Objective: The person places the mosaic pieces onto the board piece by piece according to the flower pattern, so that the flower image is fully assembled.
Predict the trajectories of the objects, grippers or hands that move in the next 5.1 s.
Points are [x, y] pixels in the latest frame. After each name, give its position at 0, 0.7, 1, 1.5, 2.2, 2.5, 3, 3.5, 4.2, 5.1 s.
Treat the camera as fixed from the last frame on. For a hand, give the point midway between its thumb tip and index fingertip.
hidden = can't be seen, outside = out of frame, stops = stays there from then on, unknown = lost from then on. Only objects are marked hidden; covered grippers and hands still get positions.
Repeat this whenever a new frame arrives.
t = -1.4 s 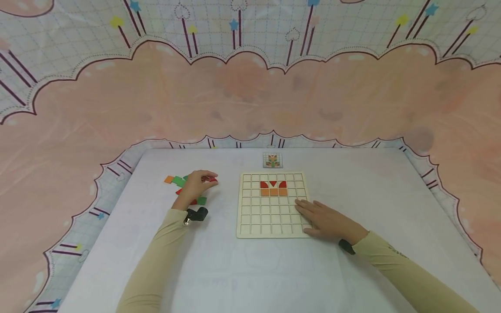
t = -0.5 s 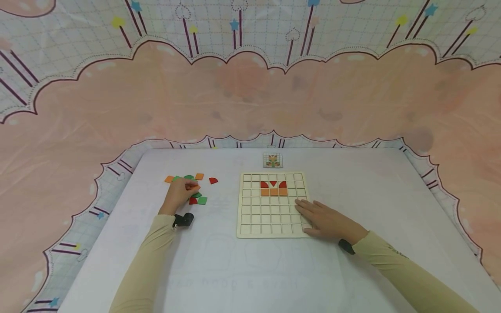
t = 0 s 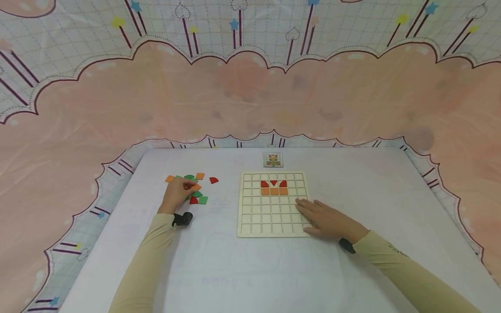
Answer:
orange square tile: [196, 187] [208, 186] [212, 185] [214, 185] [214, 186] [215, 187] [218, 189] [219, 189] [230, 185] [270, 198]
left hand: [191, 187] [203, 185] [207, 185] [209, 185] [209, 187] [209, 188] [212, 190] [213, 189] [225, 186] [265, 197]

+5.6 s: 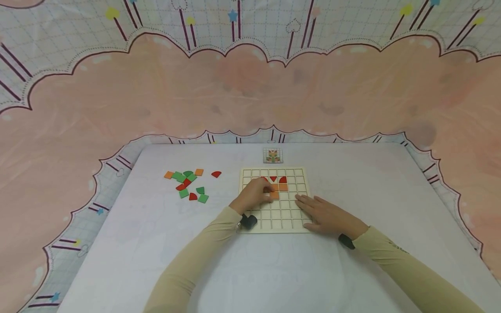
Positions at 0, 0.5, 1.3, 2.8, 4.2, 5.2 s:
green quarter-circle tile: [200, 190] [200, 190] hidden [214, 185] [264, 196] [266, 195]
left hand: [269, 197] [267, 196] [205, 185] [210, 186] [260, 196] [258, 194]

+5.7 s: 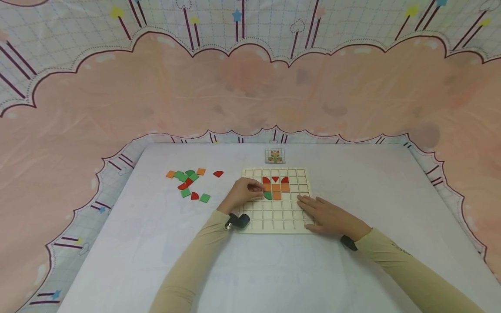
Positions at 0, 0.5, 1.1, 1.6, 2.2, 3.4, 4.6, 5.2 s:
green quarter-circle tile: [189, 172] [189, 172] [189, 172] [189, 172] [190, 169] [192, 169] [201, 170] [199, 169]
left hand: [259, 192] [240, 181] [193, 170] [185, 170] [185, 168] [186, 167] [200, 168] [197, 169]

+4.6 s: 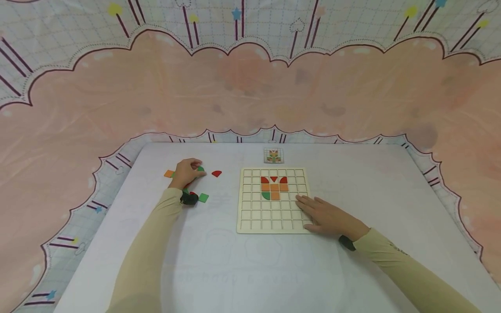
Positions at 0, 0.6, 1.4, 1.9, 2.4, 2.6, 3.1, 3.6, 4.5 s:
green quarter-circle tile: [200, 170] [198, 169] [217, 170] [249, 176] [273, 188] [278, 191] [285, 194] stops
left hand: [199, 168] [195, 169] [214, 171] [246, 177] [270, 190] [275, 193] [281, 196] [281, 196] [266, 189]

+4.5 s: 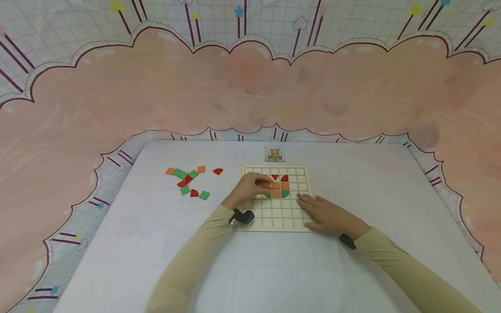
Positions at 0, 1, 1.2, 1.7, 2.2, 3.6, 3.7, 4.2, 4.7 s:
green square tile: [204, 195] [204, 195] [204, 195] [204, 195] [207, 193] [251, 192] [257, 194] [273, 199] [276, 203]
left hand: [267, 188] [205, 181] [202, 187] [200, 193] [203, 193] [247, 194] [252, 195] [270, 200] [272, 203]

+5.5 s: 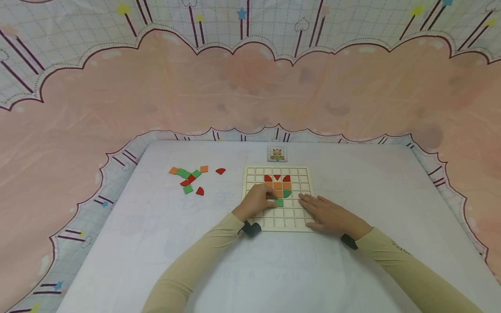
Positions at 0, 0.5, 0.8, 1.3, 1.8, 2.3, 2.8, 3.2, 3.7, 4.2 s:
red quarter-circle tile: [221, 170] [221, 170] [221, 170] [221, 170] [220, 171] [220, 172] [222, 174] [243, 178] [265, 200] [268, 204]
left hand: [273, 203] [269, 199] [248, 179] [218, 169] [217, 172] [215, 173] [218, 174] [239, 179] [260, 200] [263, 204]

